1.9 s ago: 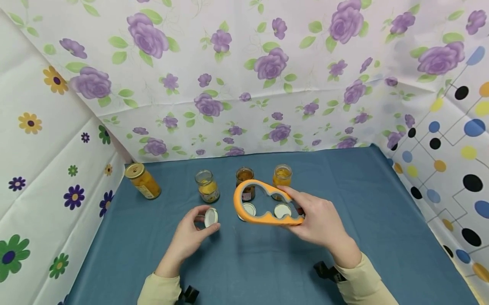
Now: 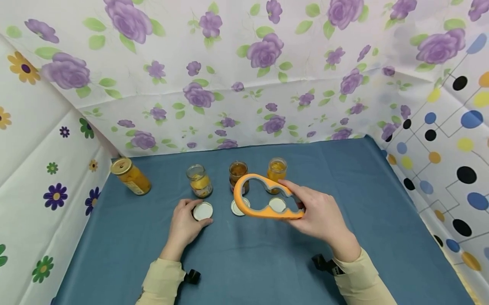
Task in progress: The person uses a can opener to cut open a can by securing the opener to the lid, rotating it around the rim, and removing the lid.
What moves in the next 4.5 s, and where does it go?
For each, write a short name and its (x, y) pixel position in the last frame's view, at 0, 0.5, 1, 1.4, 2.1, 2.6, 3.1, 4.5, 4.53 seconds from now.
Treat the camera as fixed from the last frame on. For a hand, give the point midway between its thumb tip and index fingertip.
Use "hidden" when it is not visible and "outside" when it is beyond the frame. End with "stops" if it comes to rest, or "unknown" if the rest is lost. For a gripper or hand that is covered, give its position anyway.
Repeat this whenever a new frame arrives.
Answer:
orange and gray jar opener: (268, 197) (269, 198) (270, 197) (272, 197) (275, 195) (279, 193) (280, 190) (287, 190) (287, 190)
left hand: (205, 209) (205, 209) (206, 208) (204, 208) (150, 189) (114, 187) (133, 178) (138, 171) (138, 172)
right hand: (275, 198) (275, 198) (278, 196) (279, 196) (280, 196) (284, 195) (288, 193) (296, 191) (296, 191)

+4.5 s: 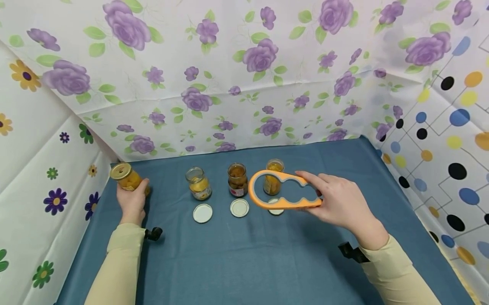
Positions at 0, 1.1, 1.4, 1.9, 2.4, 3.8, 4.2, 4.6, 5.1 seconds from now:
orange and gray jar opener: (284, 190) (269, 187) (258, 193) (243, 204) (241, 206) (240, 214) (238, 217) (238, 217) (249, 210)
tall glass jar of orange-yellow food: (130, 180) (182, 209) (216, 217) (243, 215) (245, 218) (246, 221) (245, 223) (245, 223) (229, 224)
gold lid with white underside: (121, 171) (175, 201) (214, 208) (243, 206) (248, 206) (248, 214) (246, 216) (246, 216) (257, 210)
left hand: (137, 176) (199, 205) (229, 217) (250, 217) (255, 213) (258, 218) (257, 219) (257, 219) (242, 227)
right hand: (294, 191) (280, 188) (268, 194) (256, 202) (250, 205) (251, 215) (250, 216) (251, 216) (260, 211)

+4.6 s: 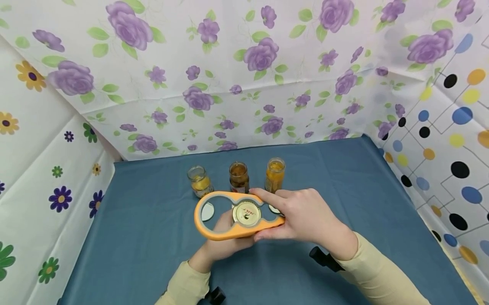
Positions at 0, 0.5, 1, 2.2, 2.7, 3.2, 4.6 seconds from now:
orange and gray jar opener: (238, 215) (249, 208) (266, 204) (272, 207) (270, 208) (269, 208) (261, 207)
tall glass jar of orange-yellow food: (245, 221) (230, 222) (194, 226) (160, 192) (164, 184) stops
gold lid with white underside: (247, 213) (257, 208) (272, 206) (278, 209) (276, 209) (274, 210) (267, 208)
left hand: (258, 217) (243, 225) (210, 223) (169, 187) (172, 180) (170, 180) (153, 186)
right hand: (251, 213) (260, 209) (274, 206) (279, 210) unknown

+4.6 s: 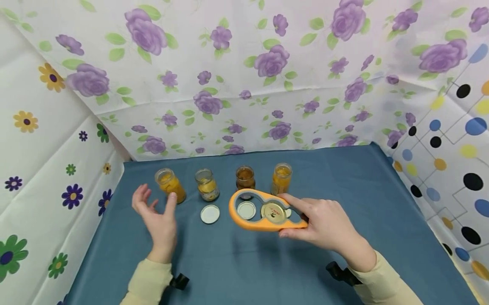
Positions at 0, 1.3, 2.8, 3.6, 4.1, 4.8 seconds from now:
orange and gray jar opener: (267, 211) (243, 239) (291, 220) (310, 211) stops
gold lid with white underside: (274, 213) (251, 236) (215, 233) (175, 220) (176, 216) (177, 216)
left hand: (161, 187) (246, 223) (217, 224) (178, 215) (178, 210) (181, 211)
right hand: (274, 215) (255, 234) (296, 223) (315, 217) stops

